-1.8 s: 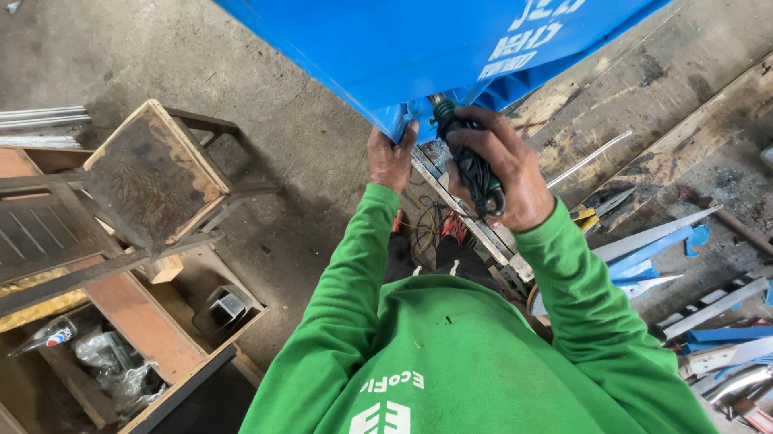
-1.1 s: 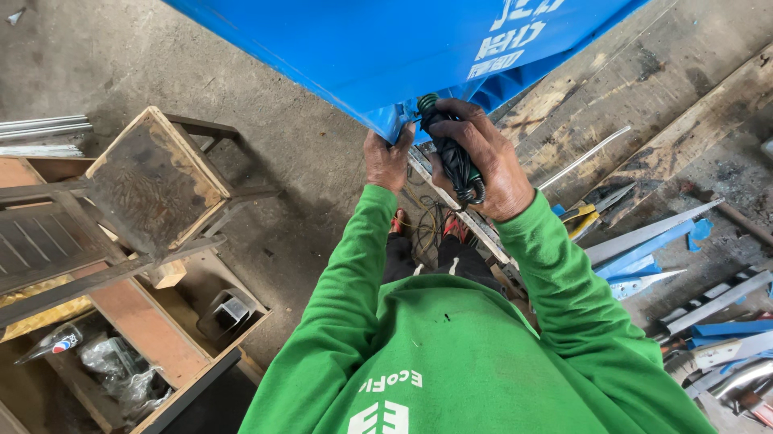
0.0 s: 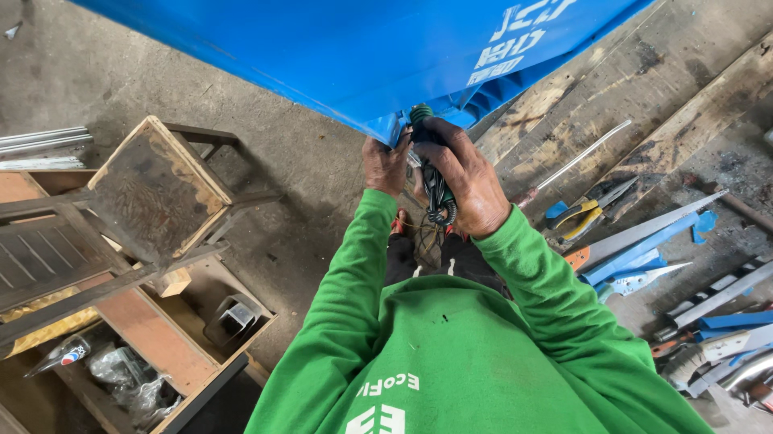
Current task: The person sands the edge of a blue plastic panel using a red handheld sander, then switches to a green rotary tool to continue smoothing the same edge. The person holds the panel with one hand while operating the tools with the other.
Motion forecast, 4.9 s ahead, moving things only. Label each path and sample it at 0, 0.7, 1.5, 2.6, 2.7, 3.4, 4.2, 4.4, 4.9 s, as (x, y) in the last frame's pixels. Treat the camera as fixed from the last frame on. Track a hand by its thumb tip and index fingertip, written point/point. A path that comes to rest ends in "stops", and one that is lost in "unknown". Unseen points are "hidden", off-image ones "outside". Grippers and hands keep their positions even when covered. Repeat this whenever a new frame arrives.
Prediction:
green and black corded handheld tool: (434, 166) (453, 147) (452, 141) (452, 150) (455, 153) (450, 168) (435, 169) (444, 161) (432, 169)
large blue plastic panel with white lettering: (386, 55) (409, 52) (426, 53) (436, 54) (438, 55) (427, 52) (419, 56) (421, 57) (435, 57)
left hand: (409, 135)/(401, 125) (413, 130)/(401, 125) (407, 126)/(395, 116) (409, 126)/(393, 111) (410, 126)/(392, 111) (408, 129)/(394, 117) stops
right hand: (420, 181)/(419, 143) (431, 148)/(439, 115) (429, 142)/(435, 110) (431, 155)/(434, 123) (434, 160)/(437, 128) (432, 174)/(436, 147) (416, 175)/(421, 147) (424, 170)/(431, 143) (416, 181)/(417, 148)

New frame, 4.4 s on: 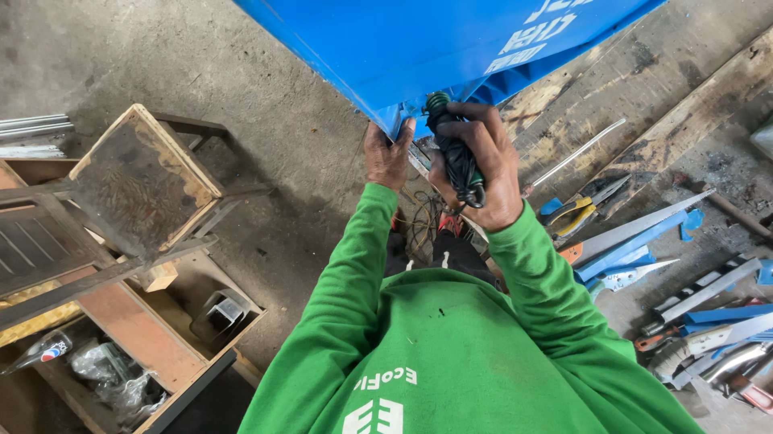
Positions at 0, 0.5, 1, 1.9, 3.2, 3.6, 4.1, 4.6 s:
green and black corded handheld tool: (455, 151) (441, 159) (459, 157) (463, 171) (481, 167) (478, 165) (462, 157) (466, 152)
large blue plastic panel with white lettering: (426, 48) (441, 49) (445, 48) (465, 41) (468, 39) stops
left hand: (410, 123)/(399, 112) (414, 124)/(400, 110) (415, 124)/(400, 112) (418, 122)/(379, 92) (416, 124)/(380, 98) (414, 126)/(369, 98) stops
right hand: (435, 160)/(444, 132) (424, 172)/(427, 137) (438, 167)/(444, 135) (454, 190)/(452, 161) (469, 183)/(467, 158) (468, 181)/(462, 158) (455, 174)/(448, 153) (451, 161)/(449, 137)

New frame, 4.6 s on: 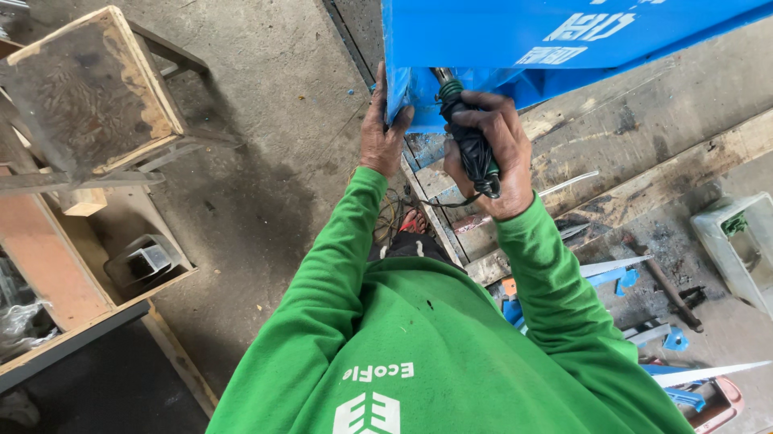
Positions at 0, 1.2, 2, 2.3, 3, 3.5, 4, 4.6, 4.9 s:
green and black corded handheld tool: (469, 137) (460, 171) (449, 172) (457, 165) (452, 159) (461, 140) (448, 156) (442, 159) (442, 160)
large blue plastic panel with white lettering: (486, 34) (474, 41) (455, 41) (453, 38) (434, 30) (433, 29) (434, 37) (442, 40) (447, 43)
left hand: (412, 108)/(378, 64) (413, 111)/(386, 76) (416, 116)/(399, 79) (418, 118)/(400, 79) (414, 117)/(398, 89) (411, 114)/(398, 86) (408, 112)/(392, 90) (412, 112)/(397, 85) (415, 111)/(400, 83)
right hand: (451, 143)/(458, 116) (446, 195)/(452, 165) (430, 191)/(442, 164) (441, 181)/(456, 154) (434, 171)/(451, 144) (439, 152)/(455, 121) (431, 169)/(445, 140) (422, 176)/(438, 145) (423, 176)/(436, 147)

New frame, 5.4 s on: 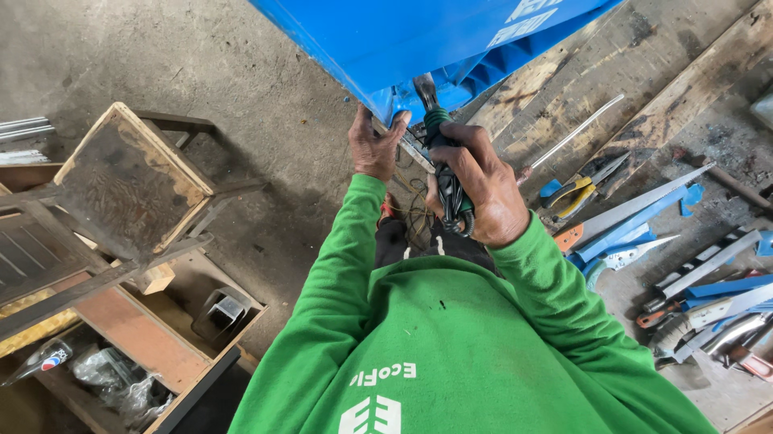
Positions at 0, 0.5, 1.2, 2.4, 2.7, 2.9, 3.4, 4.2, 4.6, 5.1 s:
green and black corded handheld tool: (446, 162) (443, 161) (447, 154) (429, 132) (450, 133) (436, 140) (442, 145) (446, 153) (438, 154) (435, 149)
large blue plastic panel with white lettering: (414, 36) (405, 37) (388, 39) (404, 31) (389, 32) (375, 33) (378, 31) (390, 30) (372, 33) (382, 33)
right hand: (431, 183)/(435, 151) (429, 178)/(434, 150) (430, 170)/(435, 136) (412, 148)/(415, 109) (429, 146)/(438, 118) (418, 153)/(422, 120) (427, 167)/(430, 131) (433, 177)/(437, 142) (422, 173)/(425, 142) (420, 168)/(419, 136)

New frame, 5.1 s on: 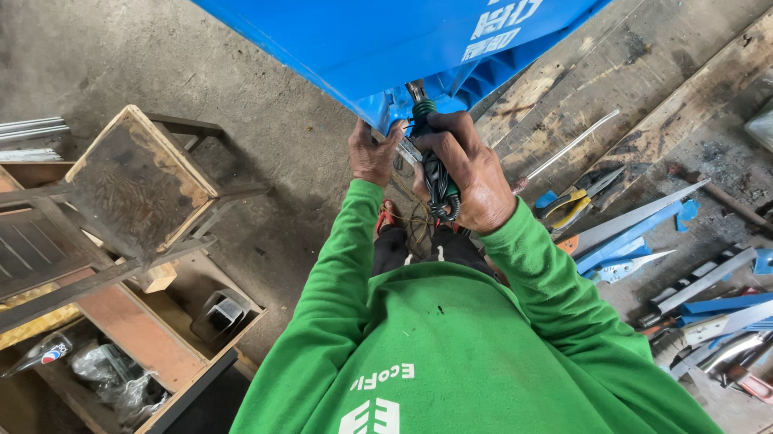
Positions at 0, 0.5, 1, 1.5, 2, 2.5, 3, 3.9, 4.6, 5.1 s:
green and black corded handheld tool: (435, 157) (445, 141) (451, 136) (448, 142) (426, 152) (423, 157) (427, 146) (432, 159) (426, 170) (425, 170)
large blue plastic panel with white lettering: (389, 41) (371, 41) (382, 44) (383, 42) (387, 44) (408, 45) (415, 44) (424, 41) (415, 45) (417, 44)
right hand: (420, 175)/(420, 144) (427, 154)/(431, 123) (435, 152)/(436, 121) (434, 157)/(432, 126) (413, 172)/(410, 139) (409, 177)/(406, 145) (412, 153)/(414, 122) (416, 173)/(419, 143) (414, 189)/(416, 160) (411, 189)/(413, 157)

